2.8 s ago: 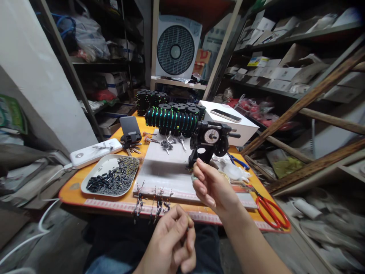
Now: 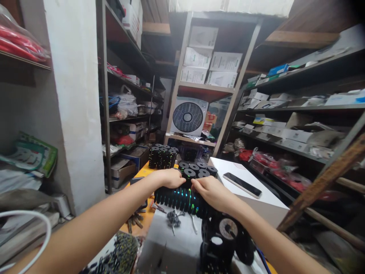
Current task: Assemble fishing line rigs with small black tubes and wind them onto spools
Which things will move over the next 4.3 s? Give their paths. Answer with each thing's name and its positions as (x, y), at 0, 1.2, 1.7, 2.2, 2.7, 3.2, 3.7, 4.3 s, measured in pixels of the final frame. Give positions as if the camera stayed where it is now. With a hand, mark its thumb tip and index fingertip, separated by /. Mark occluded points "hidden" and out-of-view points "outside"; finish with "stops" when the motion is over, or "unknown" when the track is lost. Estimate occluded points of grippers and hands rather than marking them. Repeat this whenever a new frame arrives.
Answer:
row of black foam spools with green line: (181, 198) (182, 203) (181, 201) (183, 201) (182, 201) (180, 200) (176, 198) (174, 199)
bunch of fishing line rigs with black tubes: hidden (171, 231) (173, 226) (176, 225) (176, 224) (177, 220) (173, 214) (175, 215)

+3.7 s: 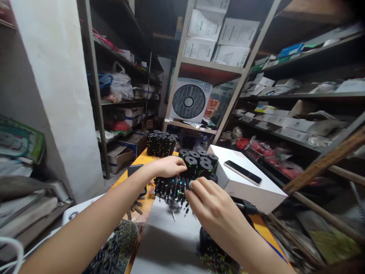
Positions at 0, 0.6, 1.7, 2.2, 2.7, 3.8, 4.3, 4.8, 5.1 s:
row of black foam spools with green line: (178, 187) (176, 188) (177, 187) (178, 188) (184, 189) (165, 182) (170, 184) stops
bunch of fishing line rigs with black tubes: (174, 202) (175, 202) (174, 202) (173, 201) (179, 203) (163, 200) (168, 202) (167, 198) (164, 196)
left hand: (190, 173)/(188, 170) (190, 172)/(188, 171) (189, 171)/(188, 170) (190, 171)/(188, 170) (190, 171)/(187, 171) (158, 186)/(156, 186) (157, 177)/(157, 181) (156, 203)/(166, 201) (154, 189)/(154, 185)
right hand: (195, 194)/(192, 202) (194, 193)/(185, 194) (195, 193)/(189, 195) (198, 196)/(195, 202) (209, 208)/(207, 211) (167, 182)/(163, 188) (170, 183)/(165, 189) (173, 184)/(169, 188) (173, 183)/(170, 187)

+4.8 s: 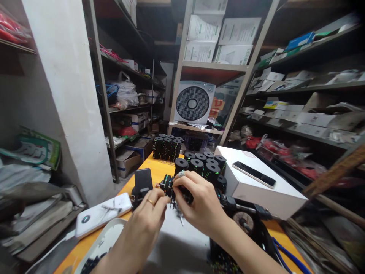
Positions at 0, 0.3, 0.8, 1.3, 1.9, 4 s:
row of black foam spools with green line: (174, 187) (175, 189) (190, 193) (188, 193) (191, 194) (192, 195)
bunch of fishing line rigs with black tubes: (173, 202) (169, 201) (184, 208) (185, 209) (188, 205) (188, 198)
left hand: (162, 207)/(172, 205) (160, 193)/(160, 189) (151, 191)/(165, 181) (154, 198)/(176, 175) (173, 200)/(188, 181) (179, 204)/(187, 181)
right hand: (178, 188)/(174, 192) (178, 187)/(175, 191) (219, 174)/(208, 168) (205, 175)/(219, 197) (200, 176)/(213, 191) unknown

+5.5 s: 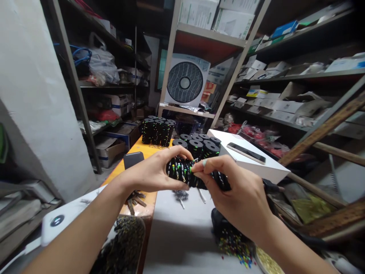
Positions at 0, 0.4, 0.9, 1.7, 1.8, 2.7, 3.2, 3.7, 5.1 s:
row of black foam spools with green line: (191, 173) (188, 172) (201, 176) (215, 175) stops
bunch of fishing line rigs with black tubes: (181, 176) (181, 173) (197, 179) (218, 180) (220, 181) (216, 182) (213, 181) (213, 181) (217, 180)
left hand: (190, 189)/(193, 162) (189, 188)/(194, 162) (190, 187)/(193, 162) (206, 194)/(224, 160) (211, 191)/(224, 162) (210, 187)/(219, 169) (213, 189)/(221, 167) (214, 188)/(222, 169) (212, 190)/(216, 166)
right hand: (203, 171)/(205, 174) (202, 182)/(192, 183) (228, 228)/(208, 218) (251, 236)/(244, 238) (257, 212)/(255, 210) (243, 182)/(244, 181) (245, 183)/(239, 185) (244, 191)/(235, 192) (229, 247)/(224, 254)

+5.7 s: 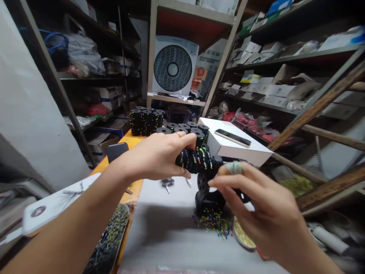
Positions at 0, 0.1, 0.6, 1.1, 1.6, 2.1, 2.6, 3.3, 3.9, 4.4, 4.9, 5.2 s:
bunch of fishing line rigs with black tubes: (192, 162) (190, 161) (187, 162) (185, 161) (184, 162) (190, 162) (191, 162) (191, 162) (194, 163) (193, 164) (191, 160) (191, 160)
small black-headed pin: hidden hidden hidden hidden hidden hidden (192, 232) (190, 231) (214, 161) (213, 164) (210, 161) (209, 161)
left hand: (189, 173)/(192, 152) (189, 174)/(192, 153) (189, 173)/(190, 155) (187, 171)/(190, 153) (183, 167)/(190, 153) (187, 174)/(190, 152) (187, 171)/(198, 147) (188, 172)/(202, 148) (189, 168)/(208, 146) (187, 169)/(208, 152) (194, 172)/(207, 146) (194, 171)/(206, 145)
right hand: (222, 187)/(212, 188) (220, 170)/(209, 171) (207, 161)/(200, 161) (203, 169)/(197, 172) (196, 181)/(190, 176) (205, 220)/(202, 225) (199, 224)/(193, 222) (198, 229)/(191, 234) (226, 173)/(229, 164) (225, 173)/(224, 170) (225, 173)/(221, 179) (224, 173)/(221, 179)

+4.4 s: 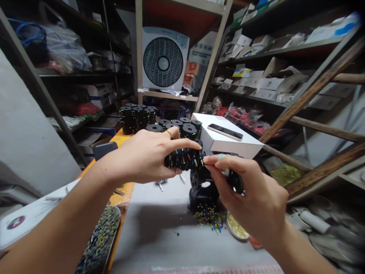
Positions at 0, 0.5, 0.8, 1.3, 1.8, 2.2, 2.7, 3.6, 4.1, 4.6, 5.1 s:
small black-headed pin: (178, 234) (178, 234) (178, 234) (178, 234) (178, 233) (177, 232) (201, 177) (192, 160) (190, 160) (189, 162) hidden
left hand: (177, 167)/(198, 148) (183, 169)/(197, 141) (183, 169)/(196, 140) (183, 169)/(195, 141) (182, 169)/(193, 139) (183, 169)/(190, 143) (183, 168)/(192, 146) (184, 168)/(192, 145) (183, 168)/(192, 148) stops
right hand: (215, 168)/(213, 166) (215, 168)/(211, 175) (214, 168)/(211, 176) (210, 184)/(199, 171) (179, 234)/(178, 234) (184, 229)/(179, 233) (211, 180)/(206, 180) (206, 167)/(208, 165) (205, 167)/(201, 172) (202, 183)/(192, 172) (186, 218)/(181, 217)

